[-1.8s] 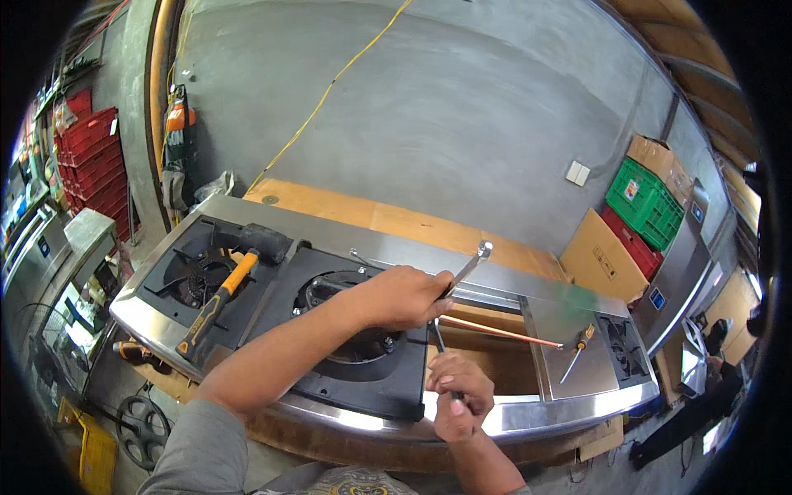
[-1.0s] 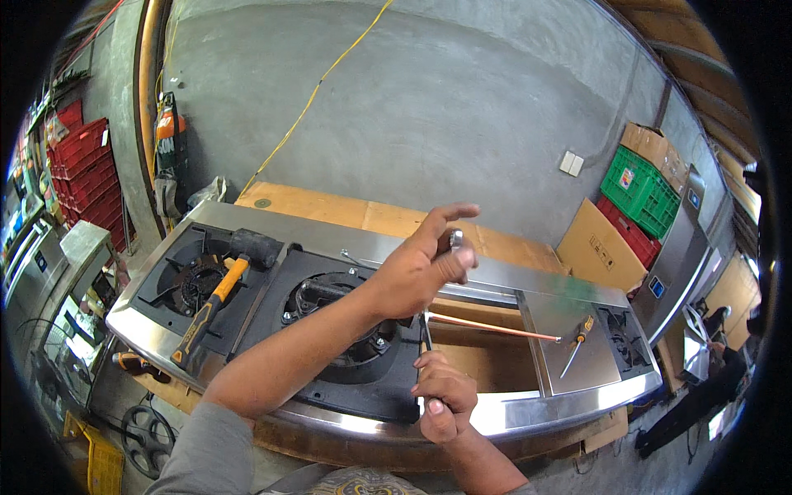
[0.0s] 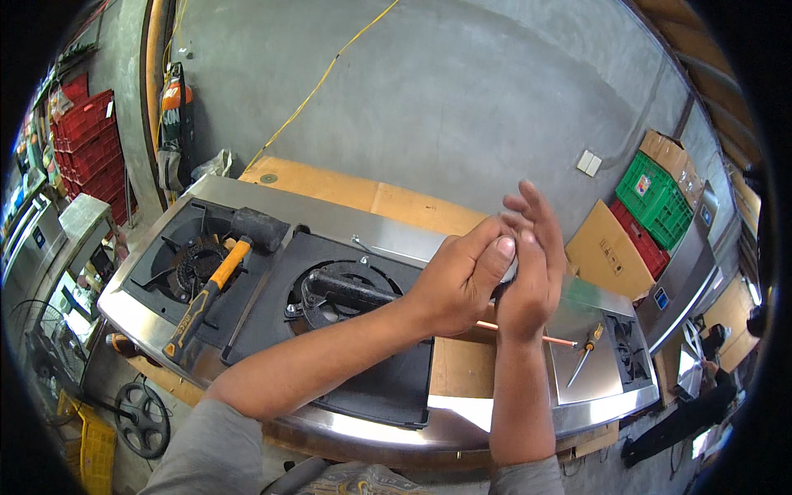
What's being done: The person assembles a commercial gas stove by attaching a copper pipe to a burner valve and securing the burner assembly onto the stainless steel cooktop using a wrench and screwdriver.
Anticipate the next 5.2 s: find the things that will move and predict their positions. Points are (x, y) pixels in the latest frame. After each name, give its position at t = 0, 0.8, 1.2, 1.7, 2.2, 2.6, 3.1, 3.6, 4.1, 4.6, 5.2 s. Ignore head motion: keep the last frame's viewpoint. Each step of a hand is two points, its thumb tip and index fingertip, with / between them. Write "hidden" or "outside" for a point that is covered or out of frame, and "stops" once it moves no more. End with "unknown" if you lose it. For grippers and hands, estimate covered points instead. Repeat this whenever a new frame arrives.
small silver combination wrench: hidden hidden hidden (474, 325) (471, 299) hidden hidden hidden hidden (474, 299) (459, 329)
left hand: (509, 236)/(511, 253) (499, 230)/(499, 233) (489, 227)/(493, 241) (504, 243)/(509, 253) (489, 232)/(499, 251) (492, 222)/(503, 244) (487, 225)/(491, 243) (491, 231)/(493, 249) (487, 229)/(487, 251) (481, 217)/(484, 247) (489, 219)/(488, 251)
right hand: (529, 231)/(523, 187) (476, 179)/(461, 169) (500, 170)/(472, 176) (525, 333)/(511, 299) (516, 261)/(511, 233) (514, 233)/(493, 209) (494, 192)/(473, 174) (474, 171)/(461, 159) (468, 170)/(453, 178) (548, 241)/(517, 224) (517, 343)/(501, 307)

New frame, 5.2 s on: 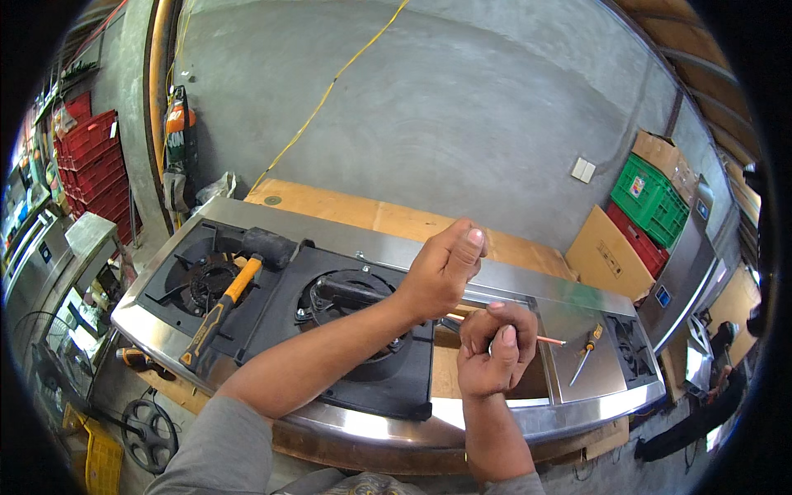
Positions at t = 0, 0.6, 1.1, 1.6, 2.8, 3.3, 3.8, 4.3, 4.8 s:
small silver combination wrench: (454, 327) (447, 338) (445, 336) (442, 340) hidden hidden hidden hidden (467, 287)
left hand: (477, 229)/(479, 257) (476, 228)/(478, 258) (475, 228)/(477, 259) (471, 222)/(473, 260) (478, 227)/(476, 262) (476, 227)/(487, 254) (469, 223)/(473, 234) (461, 225)/(466, 240) (460, 215)/(473, 229)
right hand: (507, 336)/(491, 306) (445, 393)/(439, 375) (453, 392)/(446, 374) (446, 394)/(432, 382) (503, 252)/(498, 204) (495, 217)/(475, 193) (489, 208)/(472, 191) (478, 185)/(463, 174) (480, 181)/(452, 191)

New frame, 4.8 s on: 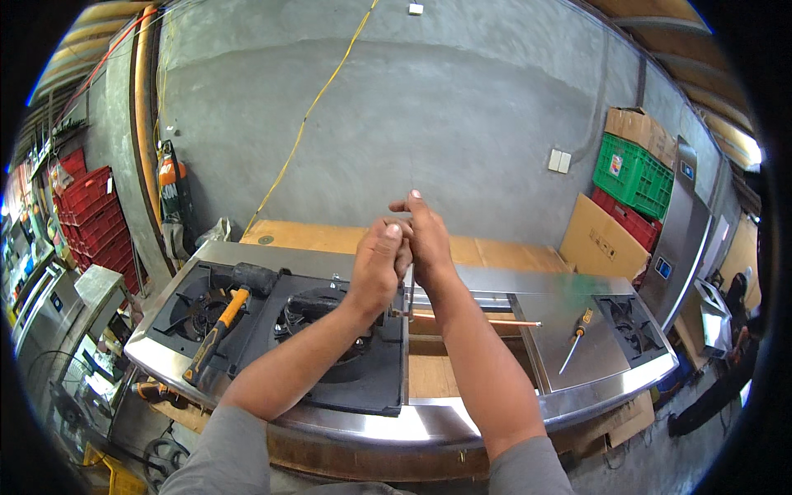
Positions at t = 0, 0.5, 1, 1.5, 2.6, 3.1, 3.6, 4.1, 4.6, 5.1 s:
black cast-iron burner assembly: (327, 340) (327, 340) (323, 345) (314, 346) (323, 344) (332, 340) (332, 339) (331, 339) (330, 339) (354, 331)
copper pipe: (493, 322) (493, 322) (493, 322) (493, 322) (493, 322) (504, 321) (483, 323) (487, 345) (488, 345) (507, 327)
large silver combination wrench: (391, 301) (525, 382) (576, 339) (571, 352) (578, 343) stops
small silver combination wrench: (411, 287) (545, 387) (611, 349) hidden hidden (604, 348) stops
left hand: (390, 224)/(409, 235) (513, 368)/(537, 359) (402, 337)/(392, 313) (383, 323)/(375, 294) (390, 319)/(385, 304) (406, 325)/(399, 313) (411, 320)/(407, 312) (412, 318)/(407, 312) (415, 320)/(410, 313) (426, 296)/(422, 289)
right hand: (417, 192)/(399, 206) (514, 403)/(499, 342) (586, 347)/(578, 338) (582, 349)/(574, 327) (568, 326)/(569, 316) (413, 320)/(418, 319) (420, 323)/(421, 319) (422, 322)/(424, 318) (427, 321)/(430, 320) (440, 299)/(442, 299)

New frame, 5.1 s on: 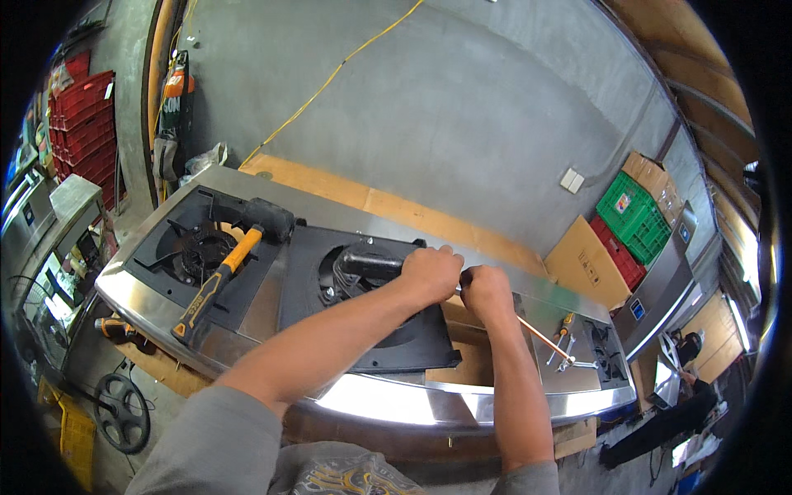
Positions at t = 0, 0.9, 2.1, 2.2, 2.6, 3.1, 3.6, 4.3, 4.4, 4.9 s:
black cast-iron burner assembly: (364, 297) (371, 323) (371, 323) (375, 325) (380, 333) stops
copper pipe: (527, 327) (520, 303) (519, 323) (520, 325) (525, 342) (522, 346) (519, 364) (515, 378) (513, 381) (489, 344)
left hand: (451, 278)/(446, 269) (448, 273)/(442, 271) (455, 276)/(446, 271) (457, 277)/(448, 271) (466, 283)/(457, 282) (471, 280)/(464, 286) (472, 284)/(463, 289) (471, 283)/(460, 287) (473, 282)/(462, 285) (473, 289)/(459, 291)
right hand: (463, 283)/(463, 283) (457, 275)/(462, 278) (464, 280)/(470, 283) (468, 281)/(473, 285) (478, 286)/(480, 288) (473, 286)/(479, 293) (478, 289)/(484, 294) (475, 293)/(485, 296) (475, 293)/(485, 296) (474, 301)/(489, 306)

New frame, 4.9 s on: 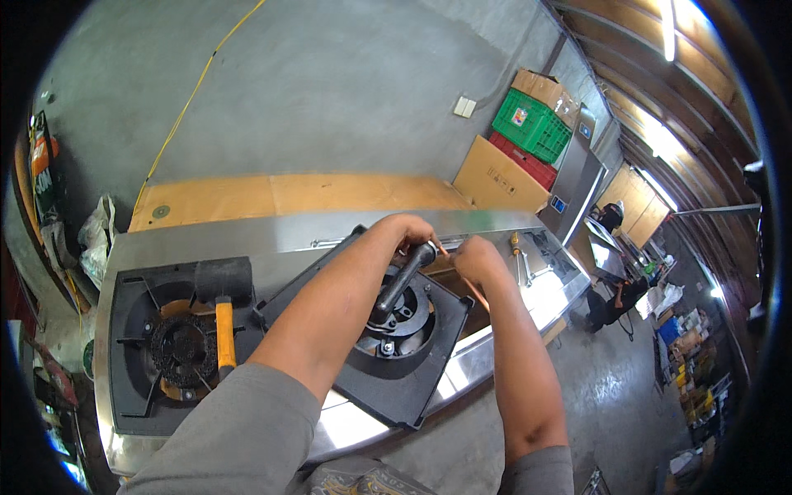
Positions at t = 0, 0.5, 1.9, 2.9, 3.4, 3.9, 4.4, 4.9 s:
black cast-iron burner assembly: (374, 324) (374, 324) (379, 327) (374, 331) (370, 330) (364, 326) (365, 325) (356, 326)
copper pipe: (475, 293) (516, 319) (470, 299) (475, 318) (450, 322) (437, 320) (440, 316) (431, 317)
left hand: (442, 251)/(431, 257) (439, 249)/(436, 257) (435, 253)/(439, 259) (431, 261)/(430, 251) (431, 261)/(429, 249) (427, 259)/(426, 247) (425, 256)/(419, 246) (422, 253)/(412, 245)
right hand: (449, 262)/(461, 260) (446, 253)/(459, 257) (446, 258)/(457, 259) (446, 248)/(440, 252) (442, 248)/(442, 244) (439, 250)/(440, 244) (433, 242)/(426, 247) (423, 241)/(422, 250)

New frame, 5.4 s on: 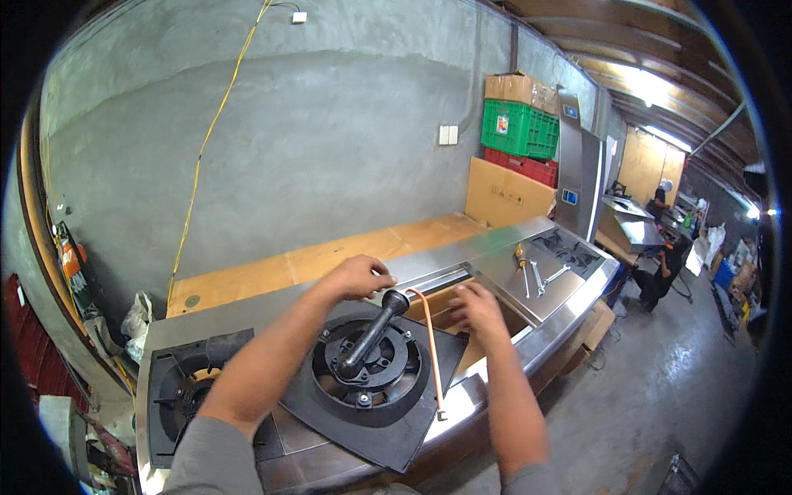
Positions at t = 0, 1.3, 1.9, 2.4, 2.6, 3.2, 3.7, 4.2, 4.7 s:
black cast-iron burner assembly: (365, 371) (483, 219) (488, 187) (488, 223) (461, 258) (461, 306) (461, 318) (454, 325) (452, 323)
copper pipe: (432, 344) (430, 261) (444, 250) hidden hidden hidden hidden hidden hidden
left hand: (394, 281)/(385, 280) (462, 222)/(446, 215) (461, 191)/(451, 174) (457, 292)/(413, 257) (429, 310)/(396, 284) (445, 353)/(395, 318) (447, 347)/(418, 333) (421, 341)/(410, 330) (422, 339)/(411, 326)
right hand: (458, 286)/(455, 287) (478, 264)/(457, 266) (529, 215)/(516, 220) (517, 226)/(520, 221) (488, 256)/(490, 251) (482, 295)/(482, 289) (478, 307)/(478, 303) (474, 314)/(470, 307) (510, 246)/(512, 235)

